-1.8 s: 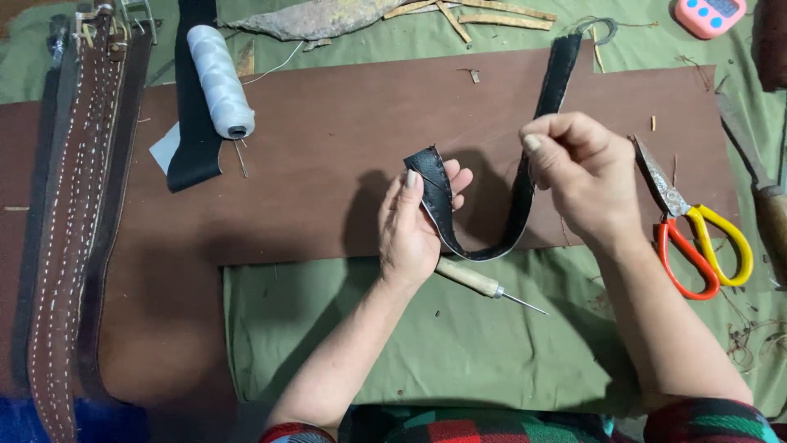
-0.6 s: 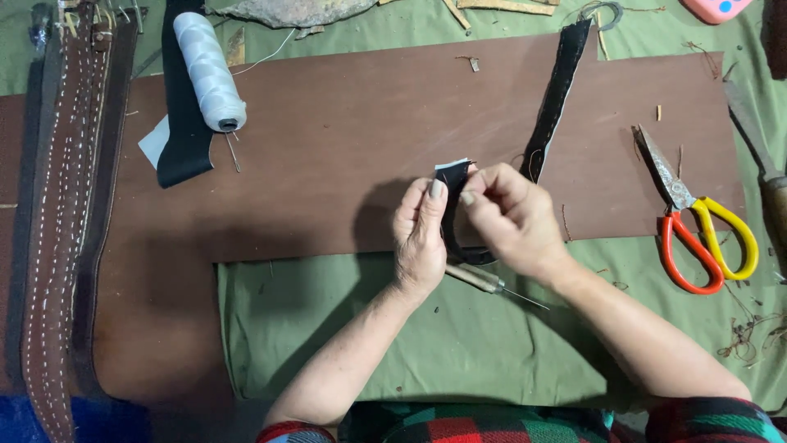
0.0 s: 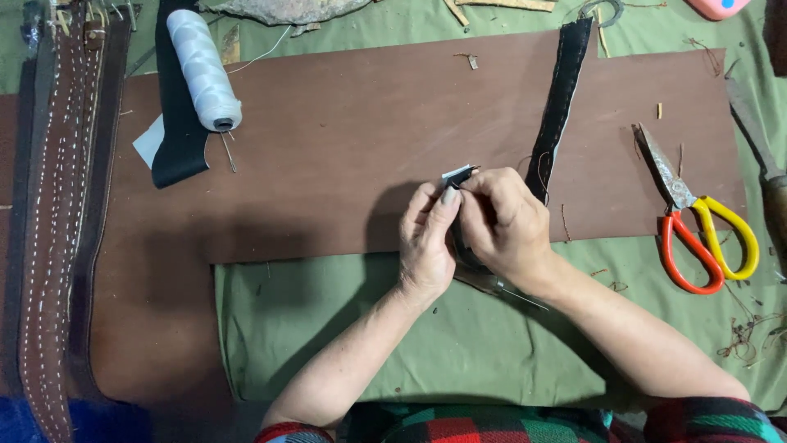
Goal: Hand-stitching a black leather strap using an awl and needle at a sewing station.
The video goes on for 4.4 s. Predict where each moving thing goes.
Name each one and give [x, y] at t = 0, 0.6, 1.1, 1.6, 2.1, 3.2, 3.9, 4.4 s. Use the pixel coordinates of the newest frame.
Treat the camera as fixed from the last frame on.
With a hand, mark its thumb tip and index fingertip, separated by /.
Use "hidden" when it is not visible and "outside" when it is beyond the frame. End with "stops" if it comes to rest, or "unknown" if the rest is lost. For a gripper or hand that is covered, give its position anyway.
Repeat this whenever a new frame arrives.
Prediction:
black leather strap: [537, 182] [510, 261] [534, 259] [530, 267] [523, 225] [468, 189] [505, 220] [509, 197]
wooden-handled awl: [489, 284] [489, 284] [489, 284] [489, 284] [473, 277] [469, 343] [544, 241] [537, 277]
left hand: [452, 182]/[459, 191] [458, 192]/[465, 176] [481, 223]/[486, 208] [486, 216]/[480, 202] [382, 149]/[382, 152] [270, 153]/[268, 143] [438, 189]/[431, 175] [459, 201]/[455, 192]
right hand: [464, 191]/[463, 186] [480, 200]/[479, 211] [523, 209]/[524, 212] [496, 188]/[498, 186] [492, 295]/[497, 283] [479, 322]/[444, 300] [504, 264]/[503, 206] [524, 238]/[495, 186]

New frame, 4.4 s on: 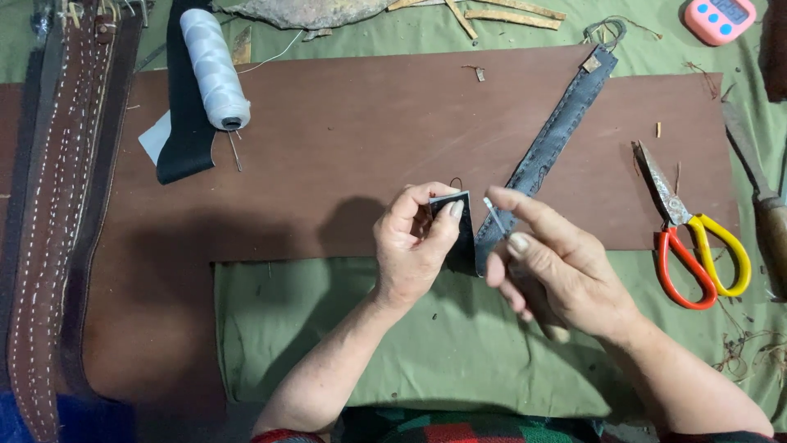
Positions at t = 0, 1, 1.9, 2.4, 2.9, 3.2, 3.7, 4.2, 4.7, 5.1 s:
black leather strap: [504, 203] [513, 197] [514, 192] [515, 190] [514, 196] [514, 196] [538, 191] [538, 190] [528, 207] [526, 227]
wooden-handled awl: [529, 281] [537, 291] [536, 289] [534, 287] [533, 294] [532, 296] [552, 287] [559, 281] [514, 283] [482, 291]
left hand: [456, 205]/[453, 196] [464, 213]/[464, 206] [471, 214]/[466, 207] [468, 213]/[464, 203] [470, 218]/[465, 215] [469, 223]/[468, 217] [469, 226]/[463, 206] [472, 228]/[470, 212] [464, 225]/[464, 214] [444, 238]/[445, 228]
right hand: [518, 243]/[491, 192] [511, 243]/[481, 194] [511, 243]/[480, 199] [507, 239]/[479, 196] [509, 251]/[482, 205] [506, 252]/[479, 211] [517, 245]/[492, 207] [525, 244]/[494, 208] [504, 265]/[488, 223] [488, 297]/[495, 238]

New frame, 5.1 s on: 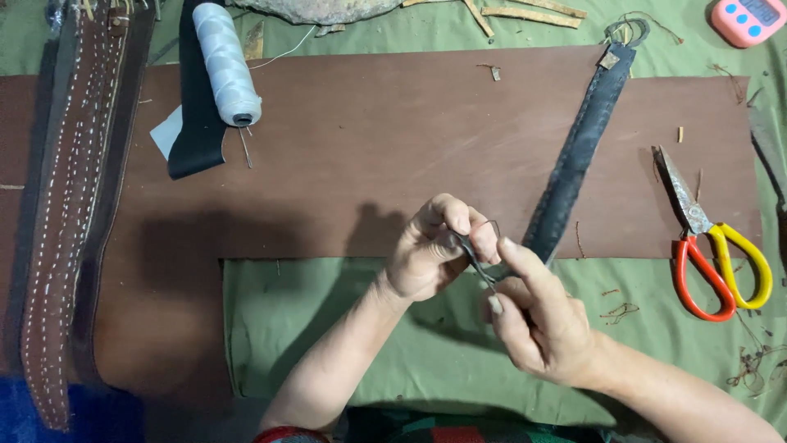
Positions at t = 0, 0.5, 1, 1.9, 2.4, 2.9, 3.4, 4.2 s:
black leather strap: [544, 234] [560, 242] [563, 224] [558, 216] [564, 213] [561, 212] [561, 211] [491, 265]
wooden-handled awl: [496, 298] [497, 302] [531, 313] [543, 302] [546, 296] [544, 295] [536, 253] [530, 246]
left hand: [458, 242]/[459, 232] [468, 241]/[470, 229] [481, 237]/[480, 224] [482, 232]/[482, 224] [482, 229]/[480, 213] [475, 226]/[480, 218] [471, 227]/[483, 227] [474, 244]/[477, 241]
right hand: [501, 304]/[511, 244] [502, 302]/[488, 248] [520, 281]/[502, 235] [526, 266]/[496, 218] [527, 260]/[496, 214] [525, 261]/[496, 216] [521, 251]/[505, 236] [502, 230]/[498, 223]

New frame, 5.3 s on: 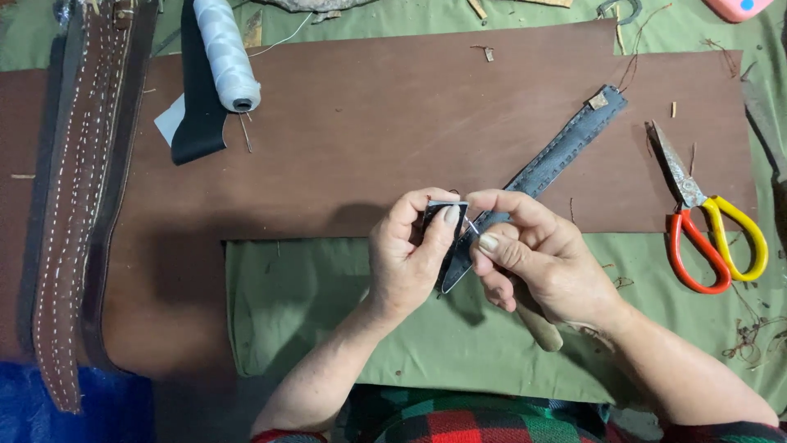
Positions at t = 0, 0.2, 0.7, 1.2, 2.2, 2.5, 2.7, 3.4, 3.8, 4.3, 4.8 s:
black leather strap: [492, 219] [491, 219] [490, 218] [475, 227] [522, 210] [520, 210] [520, 209] [518, 205] [487, 230] stops
wooden-handled awl: [521, 299] [521, 298] [523, 297] [515, 276] [534, 264] [534, 268] [531, 267] [515, 253] [516, 241] [507, 239] [506, 225]
left hand: [453, 208]/[454, 198] [454, 211]/[455, 201] [454, 212]/[455, 202] [461, 208]/[461, 200] [528, 244]/[538, 250] [533, 252]/[543, 256] [525, 248]/[534, 255] [496, 216]/[491, 193] [470, 194]/[465, 172] [470, 198]/[462, 173] [470, 185]/[465, 166]
right hand: [486, 239]/[472, 198] [488, 236]/[471, 202] [486, 237]/[469, 206] [483, 228]/[469, 207] [540, 233]/[523, 246] [533, 233]/[526, 249] [529, 236]/[521, 250] [505, 255]/[496, 230] [512, 247]/[508, 214] [499, 245]/[497, 215] [499, 235]/[496, 203]

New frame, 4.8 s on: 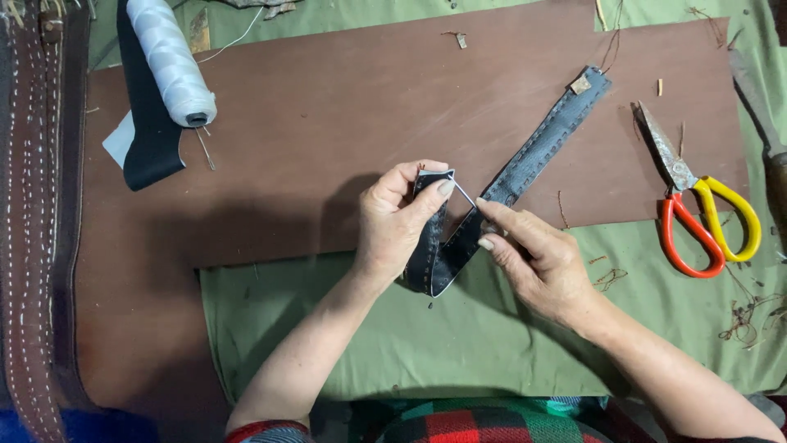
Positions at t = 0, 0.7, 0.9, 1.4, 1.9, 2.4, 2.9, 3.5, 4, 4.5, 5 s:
black leather strap: [470, 231] [472, 229] [472, 229] [470, 229] [470, 229] [469, 228] [469, 229] [469, 232] [452, 256] [473, 244] [476, 233]
wooden-handled awl: [492, 226] [502, 150] [494, 155] [494, 156] [495, 155] [491, 156] [487, 158] [487, 171] [462, 197] [456, 261] [461, 265]
left hand: [451, 185]/[444, 165] [452, 121]/[455, 112] [451, 120]/[456, 113] [449, 122]/[453, 116] [450, 123]/[454, 116] [447, 123]/[453, 118] [449, 123]/[454, 118] [450, 126]/[454, 120] [441, 148]/[434, 135] [464, 202]/[459, 187] [474, 219]/[468, 199]
right hand: [485, 237]/[479, 204] [503, 183]/[483, 139] [493, 173]/[480, 146] [493, 170]/[479, 148] [492, 174]/[477, 147] [486, 171]/[474, 146] [479, 171]/[471, 146] [476, 157]/[467, 147] [462, 205]/[460, 172] [487, 204]/[481, 152] [484, 199]/[476, 195]

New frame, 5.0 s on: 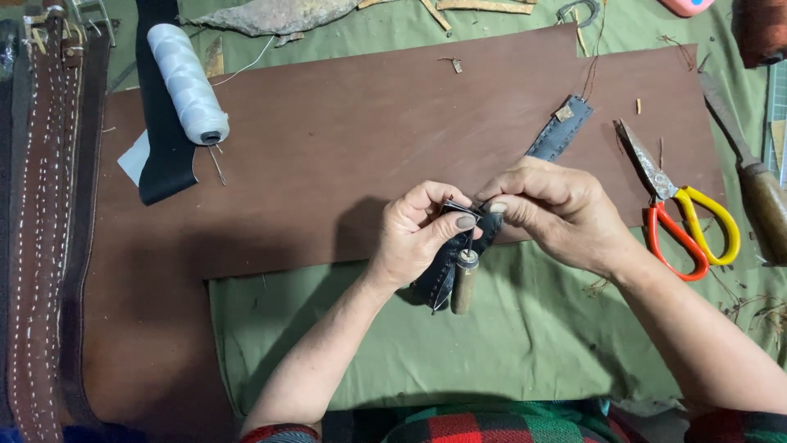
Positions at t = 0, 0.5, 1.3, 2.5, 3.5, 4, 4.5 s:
black leather strap: [480, 236] [478, 235] [477, 238] [477, 237] [464, 276] [498, 230] [471, 290]
wooden-handled awl: [466, 267] [465, 265] [466, 261] [464, 259] [465, 240] [473, 256] [482, 240]
left hand: [477, 224]/[471, 205] [476, 221]/[463, 207] [474, 214]/[453, 204] [466, 210]/[458, 184] [441, 190]/[444, 178] stops
right hand: [487, 203]/[479, 200] [468, 205]/[470, 202] [460, 194]/[464, 196] [472, 186]/[474, 191] [453, 243]/[455, 236] [468, 244]/[450, 256] [469, 243]/[474, 217]

